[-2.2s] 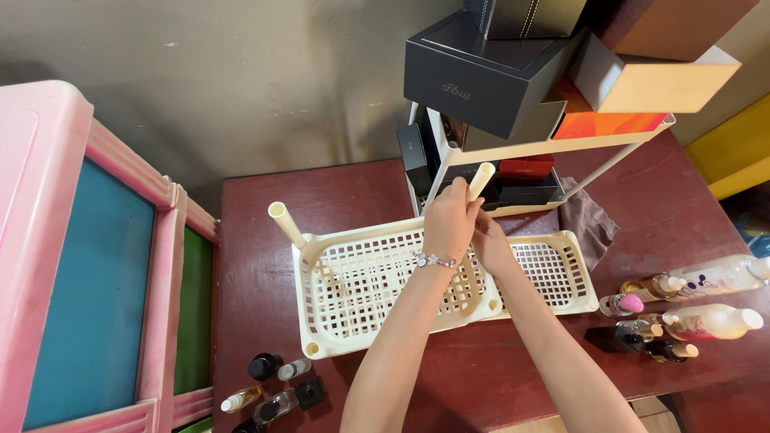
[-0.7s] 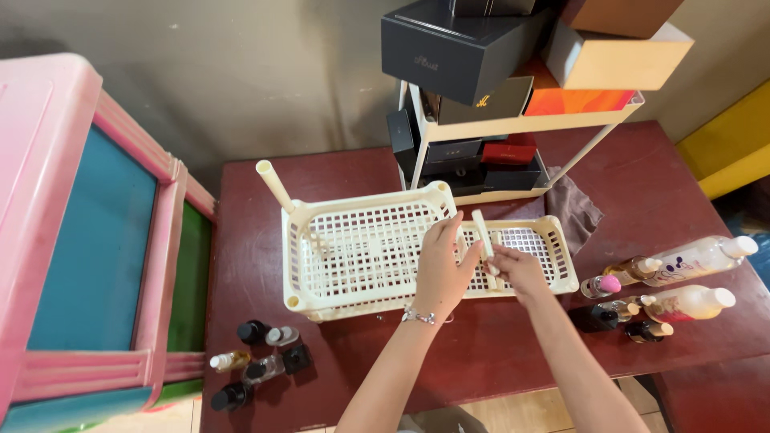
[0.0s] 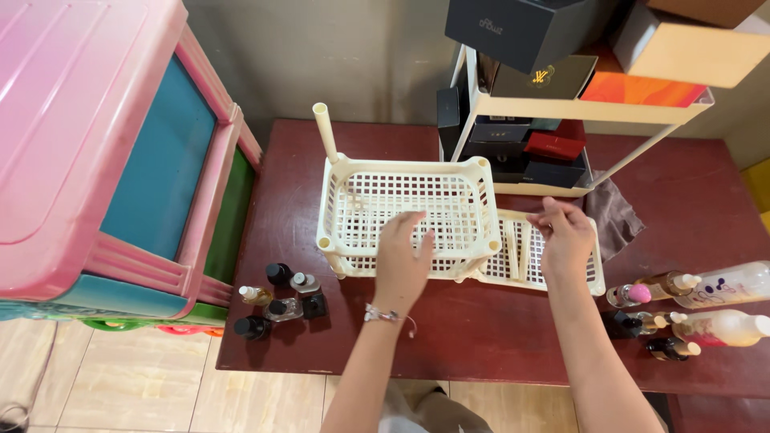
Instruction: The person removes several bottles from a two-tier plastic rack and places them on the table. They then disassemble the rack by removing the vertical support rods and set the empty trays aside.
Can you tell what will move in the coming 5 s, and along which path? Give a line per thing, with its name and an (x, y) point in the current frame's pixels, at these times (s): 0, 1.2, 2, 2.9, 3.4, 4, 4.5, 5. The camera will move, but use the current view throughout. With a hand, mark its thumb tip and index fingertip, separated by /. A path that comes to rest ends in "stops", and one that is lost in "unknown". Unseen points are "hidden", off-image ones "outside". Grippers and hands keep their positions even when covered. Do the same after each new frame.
cream plastic support rod: (326, 133) (334, 145) (330, 146) (320, 126) (392, 174) (521, 248) stops
cream perforated plastic rack tray: (408, 213) (423, 218) (418, 217) (419, 219) (408, 211) stops
left hand: (432, 235)/(422, 215) (343, 151)/(345, 135) (343, 150)/(346, 136) (350, 138)/(330, 136) (408, 180)/(402, 171) (517, 249)/(513, 221) (503, 245)/(499, 221) (343, 236)/(336, 217)
right hand: (550, 203)/(546, 203) (343, 218)/(362, 168) (341, 220)/(361, 169) (343, 221)/(363, 169) (406, 199)/(414, 172) (524, 258)/(527, 247) (525, 228)/(524, 222) (369, 257)/(370, 225)

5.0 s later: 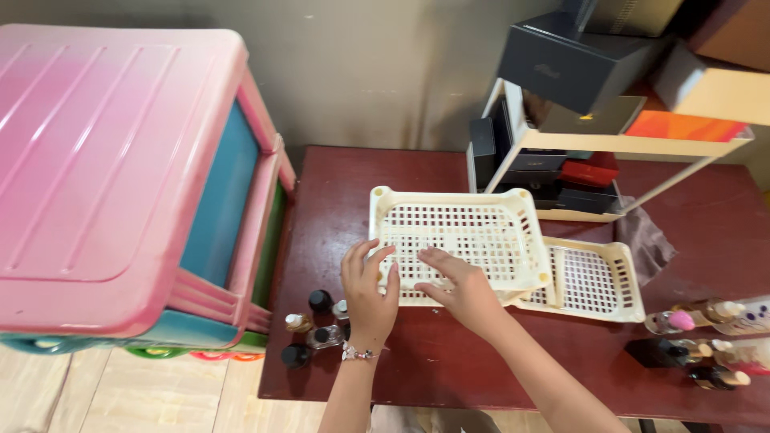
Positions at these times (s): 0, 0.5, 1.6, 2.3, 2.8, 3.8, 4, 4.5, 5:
cream perforated plastic rack tray: (456, 244) (464, 241) (464, 234) (453, 240) (450, 239) (449, 243) (452, 246) (451, 249) (441, 255)
left hand: (396, 267)/(390, 249) (392, 276)/(382, 262) (415, 267)/(378, 240) (541, 288)/(561, 273) (541, 285)/(547, 276) (536, 292)/(540, 285) (537, 295)/(540, 288) (546, 293)/(540, 281) (543, 248)/(528, 233)
right hand: (420, 288)/(420, 256) (400, 285)/(397, 270) (455, 261)/(457, 243) (554, 286)/(537, 274) (540, 284)/(520, 280) (553, 254)/(526, 255) (547, 223)/(530, 217) (537, 212)/(512, 217) (521, 224)/(508, 214)

